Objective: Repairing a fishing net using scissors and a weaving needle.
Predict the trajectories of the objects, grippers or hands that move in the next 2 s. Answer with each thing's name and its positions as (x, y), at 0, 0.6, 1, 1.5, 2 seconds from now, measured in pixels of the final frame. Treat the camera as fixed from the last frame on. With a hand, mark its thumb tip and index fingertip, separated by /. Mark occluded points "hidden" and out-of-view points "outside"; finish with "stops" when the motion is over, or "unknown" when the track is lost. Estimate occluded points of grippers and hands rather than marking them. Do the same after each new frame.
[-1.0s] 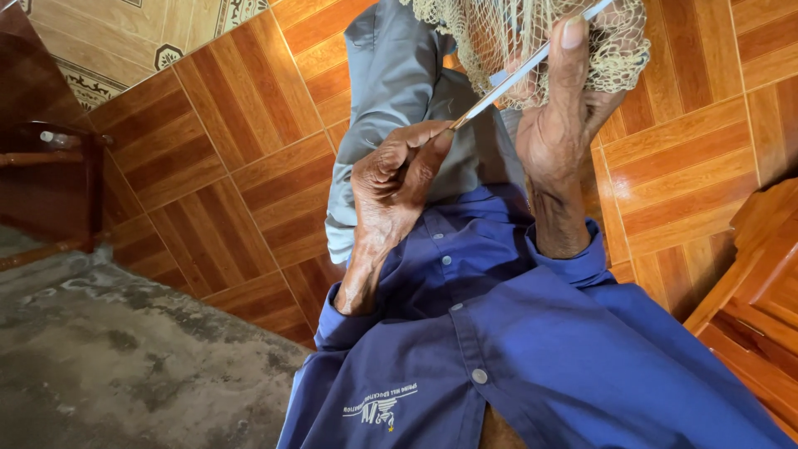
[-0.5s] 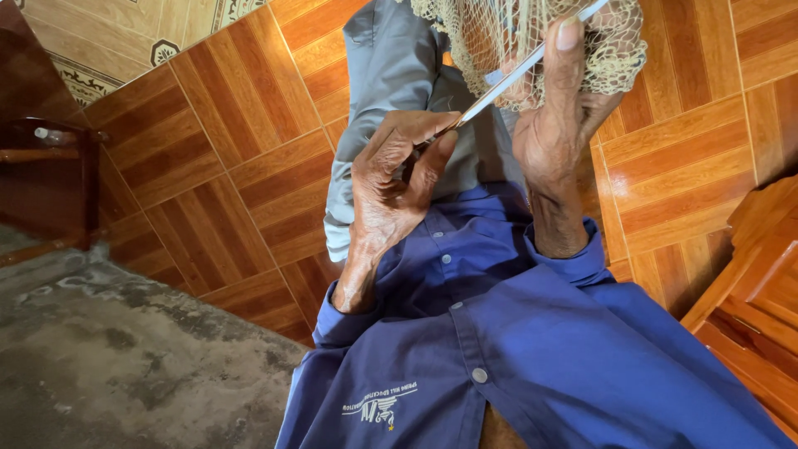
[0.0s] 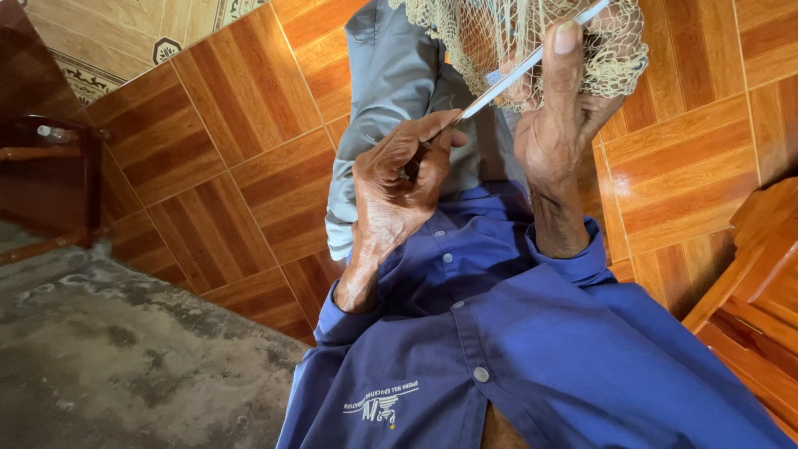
white weaving needle: (531, 60) (518, 53) (436, 112) (466, 100) (466, 82)
beige fishing net: (530, 37) (527, 26) (530, 20) (489, 41) (489, 37)
left hand: (447, 135)/(457, 115) (431, 148)/(433, 115) (370, 123)/(375, 118) (440, 89)/(445, 76) (430, 89)/(425, 58)
right hand: (574, 111)/(567, 41) (559, 20)/outside (589, 12)/(580, 11) (457, 131)/(460, 92) (455, 100)/(453, 84)

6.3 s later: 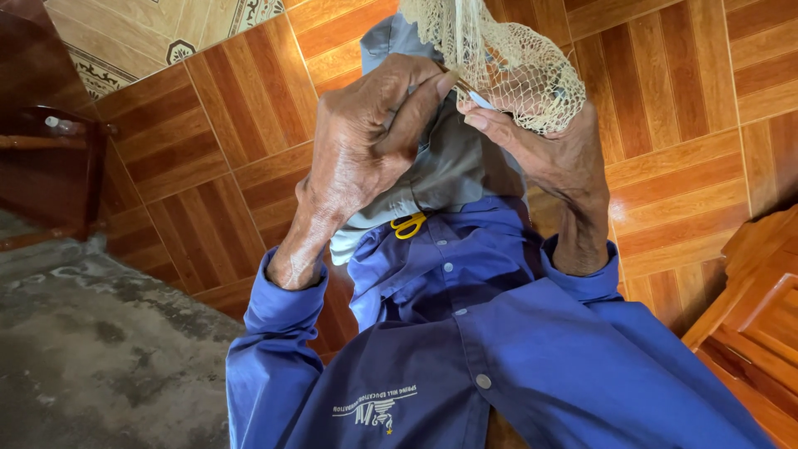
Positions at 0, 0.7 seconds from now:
white weaving needle: (480, 101) (504, 83)
left hand: (445, 89)/(445, 90) (433, 148)/(432, 150)
right hand: (499, 124)/(486, 102) (501, 104)/(558, 96)

